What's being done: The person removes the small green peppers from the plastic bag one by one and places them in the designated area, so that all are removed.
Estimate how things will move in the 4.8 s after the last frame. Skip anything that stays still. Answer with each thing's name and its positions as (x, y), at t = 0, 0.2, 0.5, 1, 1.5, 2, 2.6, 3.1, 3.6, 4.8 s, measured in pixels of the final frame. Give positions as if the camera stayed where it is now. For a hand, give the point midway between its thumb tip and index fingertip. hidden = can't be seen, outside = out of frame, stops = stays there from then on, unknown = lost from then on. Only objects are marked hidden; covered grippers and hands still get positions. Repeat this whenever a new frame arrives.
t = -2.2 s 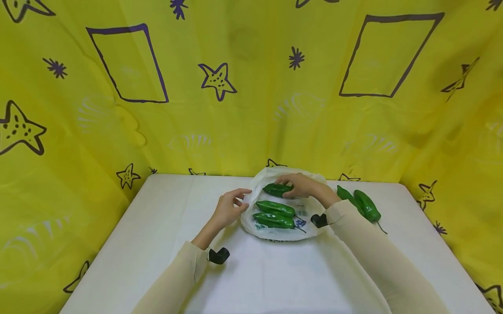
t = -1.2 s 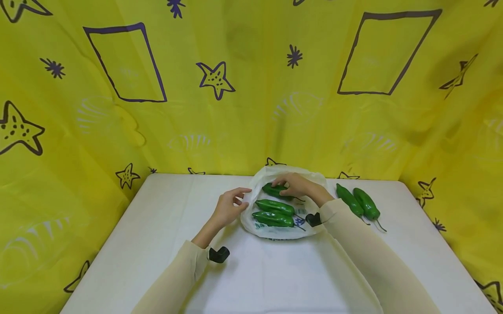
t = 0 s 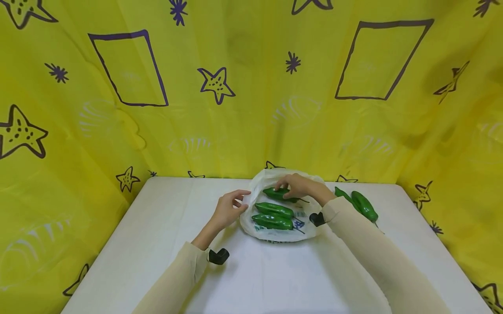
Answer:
small green pepper: (280, 194) (283, 195) (284, 194) (285, 194) (286, 193) (289, 192) (295, 192) (307, 196) (319, 200) (352, 220)
right hand: (283, 195) (285, 195) (287, 195) (288, 194) (289, 194) (293, 194) (301, 194) (313, 198) (325, 202) (358, 221)

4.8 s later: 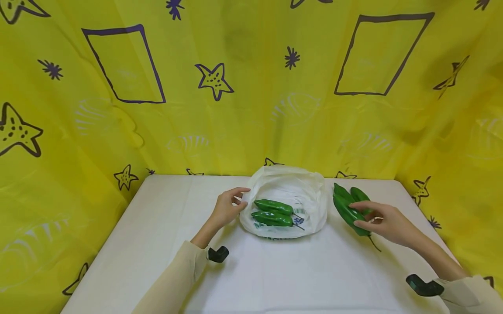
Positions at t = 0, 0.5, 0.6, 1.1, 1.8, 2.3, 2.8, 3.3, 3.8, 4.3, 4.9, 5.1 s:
small green pepper: (351, 216) (357, 224) (357, 224) (358, 233) (361, 238) (360, 238) (361, 238) (361, 239) stops
right hand: (357, 217) (363, 224) (364, 226) (363, 232) (365, 238) (365, 238) (365, 238) (365, 239) (369, 239) (370, 231) (363, 213) (361, 211)

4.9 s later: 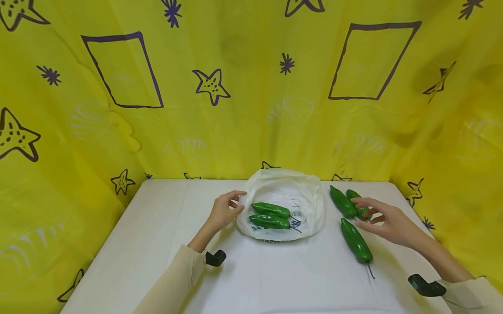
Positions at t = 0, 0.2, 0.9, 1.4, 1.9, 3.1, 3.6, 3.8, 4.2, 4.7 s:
right hand: (359, 215) (356, 213) (340, 204) (324, 199) (310, 198) (281, 198) (273, 200) (272, 201) (271, 203) (271, 207)

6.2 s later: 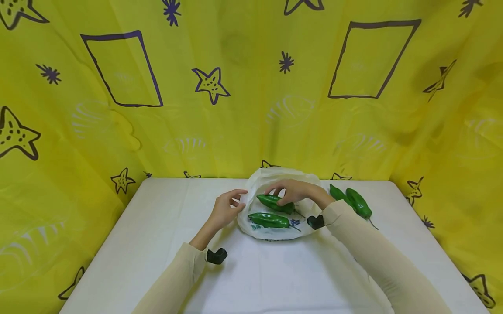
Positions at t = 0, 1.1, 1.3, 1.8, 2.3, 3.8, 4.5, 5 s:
small green pepper: (275, 203) (281, 181) (280, 178) (285, 177) (296, 180) (355, 205) (370, 223) (377, 239)
right hand: (275, 200) (282, 177) (283, 174) (287, 173) (299, 176) (358, 200) (376, 217) (381, 231)

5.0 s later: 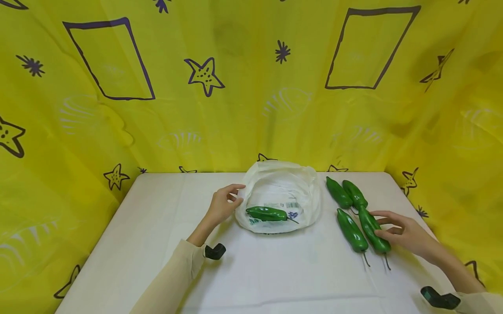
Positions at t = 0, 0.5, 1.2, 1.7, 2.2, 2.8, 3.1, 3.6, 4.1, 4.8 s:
right hand: (377, 223) (379, 228) (375, 228) (375, 228) (376, 227) (375, 216) (372, 210) (365, 203) (353, 197) (332, 190)

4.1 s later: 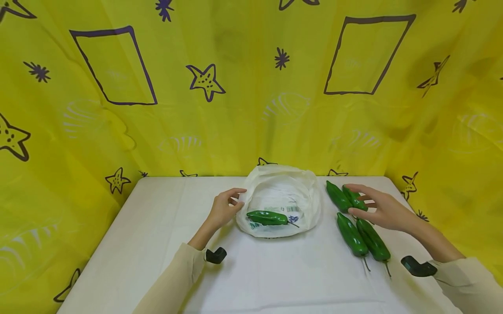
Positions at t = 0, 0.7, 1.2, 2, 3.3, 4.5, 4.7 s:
right hand: (352, 200) (331, 193) (314, 190) (288, 190) (267, 210) (267, 216) (267, 216)

